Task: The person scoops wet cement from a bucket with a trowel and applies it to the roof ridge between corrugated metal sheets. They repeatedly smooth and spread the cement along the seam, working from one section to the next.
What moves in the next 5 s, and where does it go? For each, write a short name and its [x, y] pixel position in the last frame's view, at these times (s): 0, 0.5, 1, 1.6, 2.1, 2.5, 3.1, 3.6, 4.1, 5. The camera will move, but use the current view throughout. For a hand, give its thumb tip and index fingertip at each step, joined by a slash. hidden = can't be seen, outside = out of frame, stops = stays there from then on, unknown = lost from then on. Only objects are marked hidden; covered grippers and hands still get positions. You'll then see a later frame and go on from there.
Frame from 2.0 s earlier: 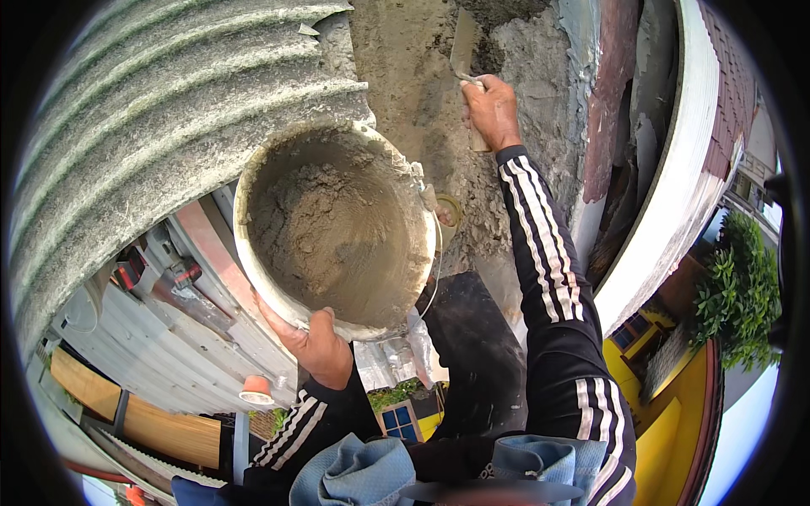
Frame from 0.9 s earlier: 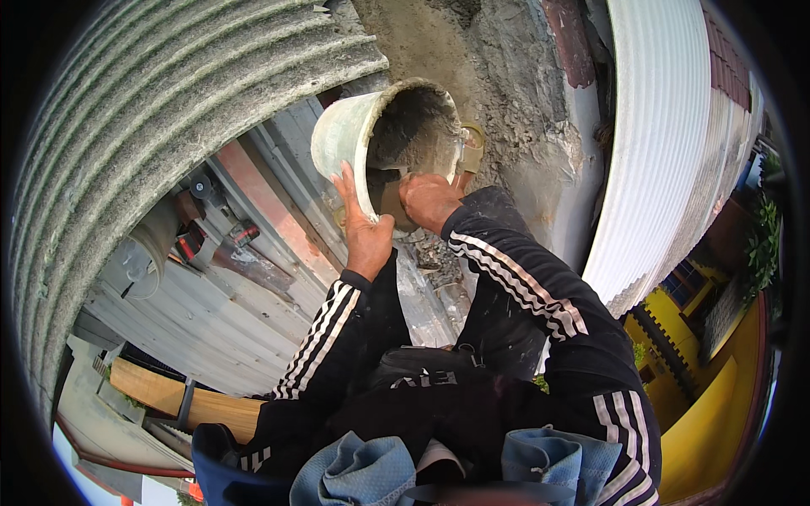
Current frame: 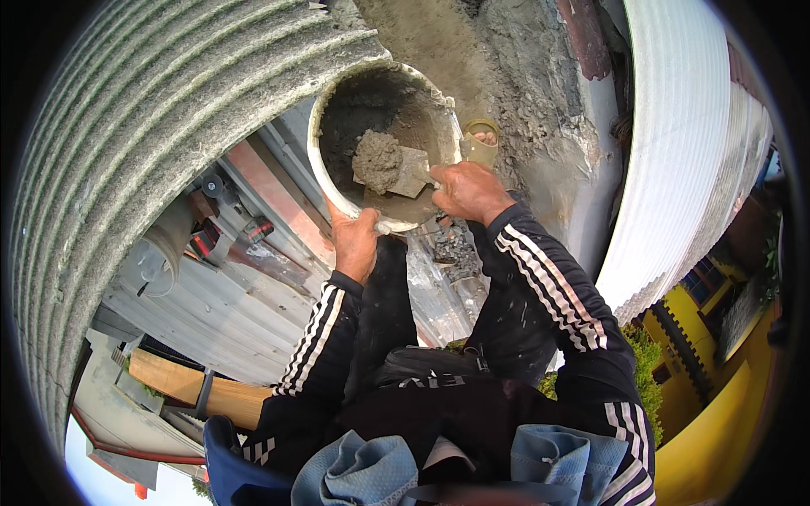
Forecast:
white cement bucket with wire handle: [385, 144] [367, 145] [387, 139] [384, 146] [381, 144] [386, 138] [385, 147] [372, 143] [383, 144] [165, 69]
trowel with wooden handle: [425, 177] [421, 79] [459, 152] [426, 164] [448, 5] [450, 146] [428, 169] [442, 7] [447, 155] outside
left hand: [375, 214]/[345, 176] [363, 210]/[335, 182] [410, 208]/[354, 165] [384, 215]/[336, 173] [376, 213]/[345, 185] [403, 203]/[341, 178] [388, 210]/[361, 185] [380, 207]/[375, 193] [371, 214]/[337, 182] [246, 290]/[112, 257]
right hand: [441, 197]/[438, 182] [441, 71]/[430, 73] [476, 163]/[478, 159] [445, 178]/[441, 162] [453, 9]/[449, 12] [473, 161]/[471, 152] [446, 182]/[442, 167] [447, 6]/[446, 15] [462, 170]/[464, 162] [292, 75]/[303, 36]

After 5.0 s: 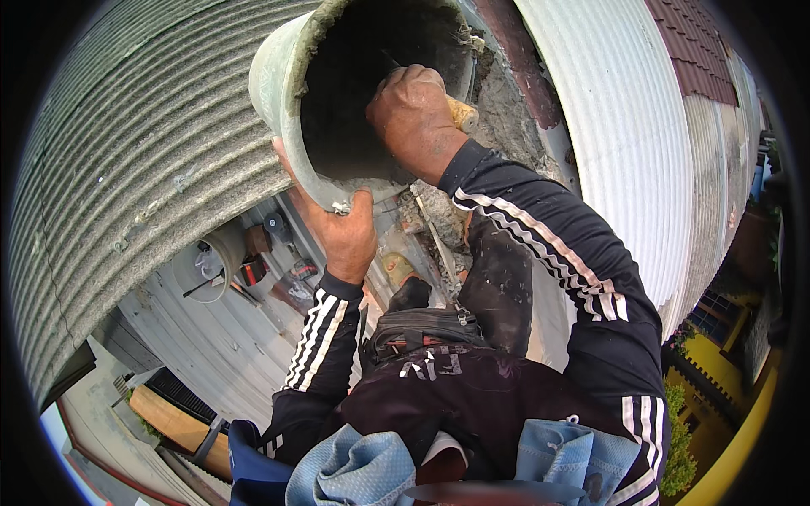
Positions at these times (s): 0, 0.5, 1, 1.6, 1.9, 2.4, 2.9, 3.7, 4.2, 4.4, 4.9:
white cement bucket with wire handle: [361, 95] [357, 123] [361, 163] [346, 270] [350, 240] [299, 170] [303, 166] [310, 150] [313, 135] [313, 134] [340, 133]
trowel with wooden handle: [402, 71] [372, 161] [400, 169] [489, 130] [448, 199] [328, 119] [327, 105] [325, 77] [375, 127] [358, 127] [366, 192]
left hand: [357, 198]/[289, 160] [353, 216]/[340, 203] [361, 230]/[346, 210] [352, 319]/[338, 308] [355, 302]/[333, 283] [332, 286]/[256, 254] [320, 284]/[320, 280] [327, 271]/[269, 244] [332, 265]/[263, 227] [333, 263]/[260, 227] [338, 260]/[287, 222]
right hand: [403, 110]/[406, 100] [385, 175]/[388, 171] [424, 184]/[423, 175] [485, 134]/[486, 135] [473, 217]/[476, 206] [362, 169]/[358, 151] [315, 230]/[330, 211] [380, 141]/[373, 116] [381, 183]/[385, 167] [398, 180]/[401, 162] [378, 218]/[403, 209]

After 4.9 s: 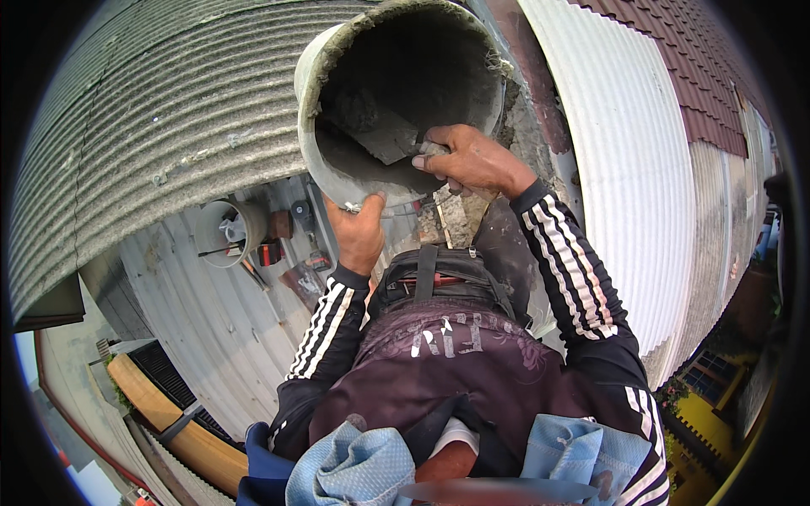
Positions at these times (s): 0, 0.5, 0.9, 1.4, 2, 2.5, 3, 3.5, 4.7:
white cement bucket with wire handle: [400, 104] [382, 176] [367, 268] [375, 229] [413, 132] [417, 108] [429, 92] [438, 129] [368, 263]
trowel with wooden handle: [413, 144] [443, 159] [462, 165] [446, 205] [410, 136] [453, 101] [450, 133] [446, 171] [518, 136]
left hand: [375, 202]/[342, 161] [373, 237]/[362, 218] [363, 313]/[358, 302] [364, 276]/[344, 258] [377, 193]/[359, 164] [375, 184]/[359, 154] [386, 188]/[364, 152] [400, 204]/[378, 164] [363, 301]/[343, 293]
right hand: [419, 160]/[436, 166] [465, 172]/[467, 162] [468, 166]/[468, 167] [461, 228]/[465, 214] [413, 177]/[421, 173] [427, 149]/[433, 145] [427, 149]/[430, 146] [449, 204]/[455, 198] [508, 153]/[507, 151]

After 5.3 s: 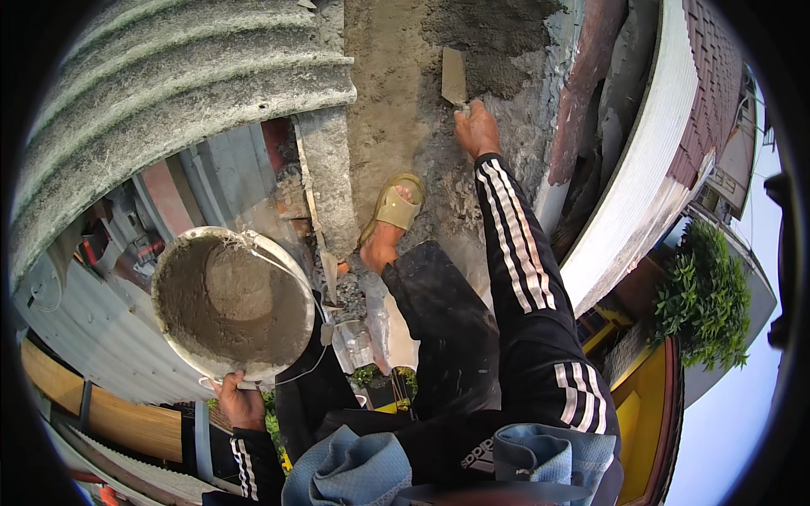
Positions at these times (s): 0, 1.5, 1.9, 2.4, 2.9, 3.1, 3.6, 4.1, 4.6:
white cement bucket with wire handle: [234, 305] [217, 301] [247, 289] [287, 415] [325, 453] [231, 375] [162, 323] [189, 332] hidden
trowel with wooden handle: [459, 101] [524, 203] [323, 294] [335, 330] [266, 413] outside [412, 244] [360, 420] hidden
left hand: [239, 375]/[215, 352] [219, 376]/[189, 343] [234, 380]/[197, 338] [243, 464]/[142, 441] [250, 473]/[172, 484] [219, 452]/[147, 421] [186, 412]/[142, 374] [197, 413]/[157, 383] unknown
right hand: [458, 115]/[469, 115] [514, 212]/[524, 205] [328, 331]/[338, 312] [316, 395]/[332, 370] [253, 447]/[251, 403] outside/[320, 489] [470, 264]/[424, 243] [385, 453]/[361, 422] outside

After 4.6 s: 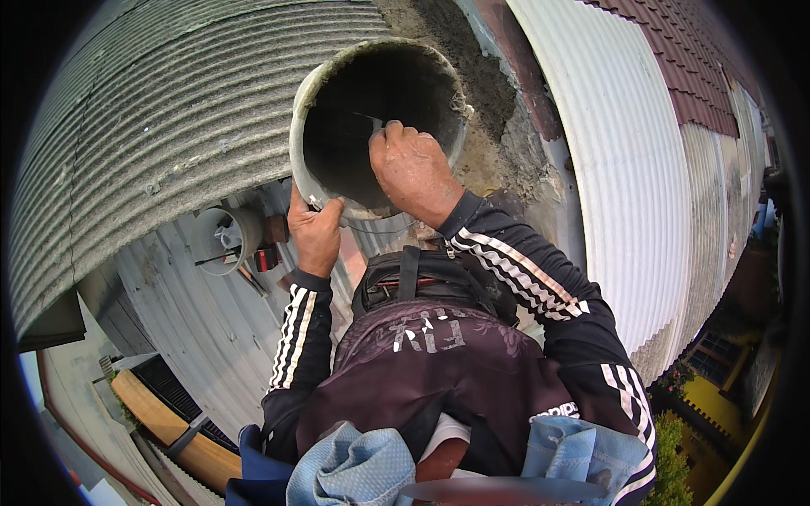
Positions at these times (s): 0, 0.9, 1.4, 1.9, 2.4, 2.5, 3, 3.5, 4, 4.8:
white cement bucket with wire handle: [378, 128] [329, 186] [318, 242] [341, 186] [328, 188] [330, 184] [350, 155] [375, 152] [376, 142] [419, 169]
trowel with wooden handle: [376, 123] [391, 194] [537, 191] [551, 238] [548, 230] [546, 232] [542, 236] [548, 238] hidden hidden
left hand: [339, 197]/[323, 166] [318, 248]/[296, 222] [306, 280]/[303, 278] [319, 236]/[319, 227] [302, 235]/[303, 221] [298, 231]/[300, 214] [303, 193]/[308, 174] [322, 183]/[330, 167] [324, 164]/[331, 145] [365, 185]/[375, 169]
right hand: [385, 163]/[390, 149] [422, 210]/[404, 208] [531, 194]/[527, 187] [547, 259]/[555, 247] [548, 247]/[554, 233] [548, 248]/[553, 233] [545, 251]/[552, 238] [548, 245]/[557, 234] [554, 238]/[562, 228] [562, 244]/[581, 233]

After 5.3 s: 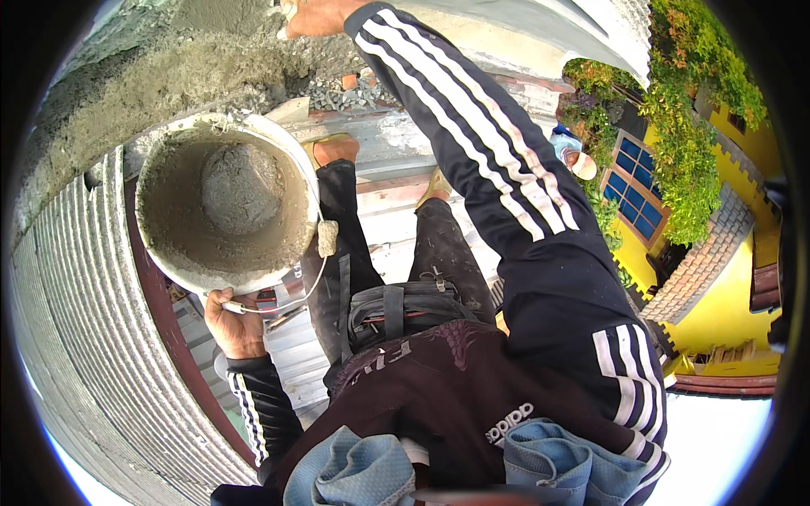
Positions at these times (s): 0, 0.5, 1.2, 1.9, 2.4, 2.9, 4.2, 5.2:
white cement bucket with wire handle: [228, 205] [352, 158] [566, 185] [544, 157] [555, 153] [555, 153] hidden hidden
trowel with wooden handle: [268, 13] [485, 195] [594, 204] [561, 165] [519, 125] [517, 152] [105, 194] [142, 97]
cement bucket with blue handle: [499, 147] [499, 147] [499, 147] [499, 147] [499, 147] [496, 149] [138, 181] [169, 155]
left hand: [228, 293]/[218, 263] [333, 219]/[315, 194] [613, 278]/[623, 266] [509, 217]/[526, 206] [428, 235]/[425, 215] [420, 244]/[414, 222] [172, 225]/[151, 207] [179, 202]/[185, 193]
right hand: [283, 31]/[282, 23] [472, 201]/[469, 193] [587, 202]/[588, 205] [554, 166]/[563, 166] [514, 131]/[518, 125] [511, 158]/[511, 155] [108, 216]/[116, 207] [155, 102]/[152, 84]

